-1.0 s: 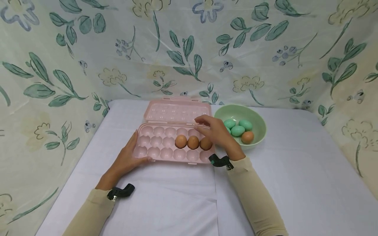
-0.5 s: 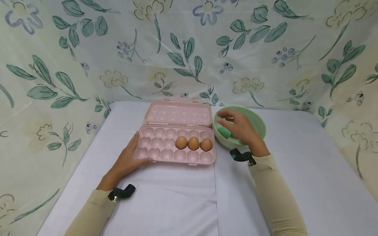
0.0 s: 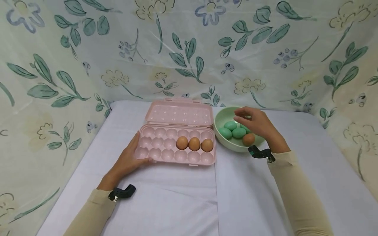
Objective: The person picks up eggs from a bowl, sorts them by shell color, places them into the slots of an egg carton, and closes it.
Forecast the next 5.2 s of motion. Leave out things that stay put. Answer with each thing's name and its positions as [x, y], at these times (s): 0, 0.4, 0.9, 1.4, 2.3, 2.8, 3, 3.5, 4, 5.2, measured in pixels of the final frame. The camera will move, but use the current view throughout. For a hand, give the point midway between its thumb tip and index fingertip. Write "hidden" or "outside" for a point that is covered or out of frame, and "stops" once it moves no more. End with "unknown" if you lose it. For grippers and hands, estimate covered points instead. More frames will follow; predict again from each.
brown egg: [249, 140] [249, 140] [249, 140] [249, 140] [241, 141] [238, 141] [237, 140] [237, 140] [236, 138] [230, 123]
right hand: [238, 115] [245, 119] [247, 124] [245, 127] [237, 136] [235, 140] [236, 140] [236, 139] [237, 137] [233, 119]

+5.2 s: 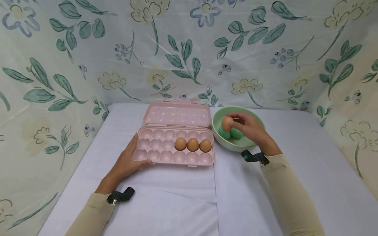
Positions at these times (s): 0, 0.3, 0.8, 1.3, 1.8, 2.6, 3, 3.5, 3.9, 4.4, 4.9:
brown egg: [227, 124] [222, 122] [206, 120] [191, 121] [181, 124] [170, 132] [168, 135] [167, 141] stops
right hand: [230, 119] [224, 117] [209, 115] [194, 116] [183, 119] [173, 128] [169, 132] [168, 137] [168, 139] [168, 138] [176, 133]

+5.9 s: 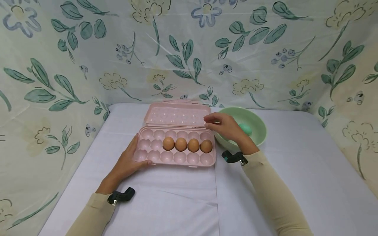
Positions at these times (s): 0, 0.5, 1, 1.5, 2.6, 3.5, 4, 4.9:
right hand: [207, 122] [222, 120] [228, 122] [228, 125] [224, 133] [225, 133] [227, 128] [229, 124]

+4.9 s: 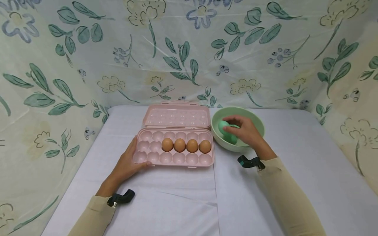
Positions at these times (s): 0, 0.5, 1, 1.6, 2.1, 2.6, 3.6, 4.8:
green egg: [224, 127] [220, 130] [216, 137] [211, 147] [208, 154] [207, 155] [205, 158] [206, 158]
right hand: [226, 124] [222, 128] [218, 133] [213, 143] [210, 151] [209, 153] [208, 156] [215, 147]

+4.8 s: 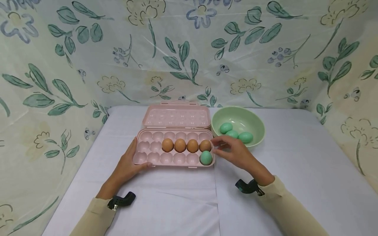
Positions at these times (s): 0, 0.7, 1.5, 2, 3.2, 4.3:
right hand: [216, 147] [231, 132] [234, 127] [233, 131] [230, 137] [230, 137]

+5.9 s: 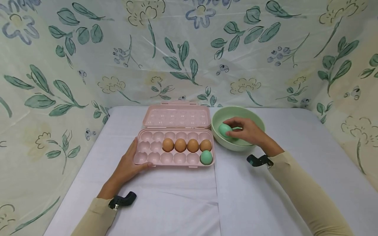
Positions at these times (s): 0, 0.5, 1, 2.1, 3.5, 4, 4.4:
green egg: [225, 130] [220, 129] [215, 129] [200, 143] [195, 154] [193, 156] [193, 157]
right hand: [228, 129] [223, 127] [217, 128] [202, 141] [197, 152] [195, 155] [194, 155]

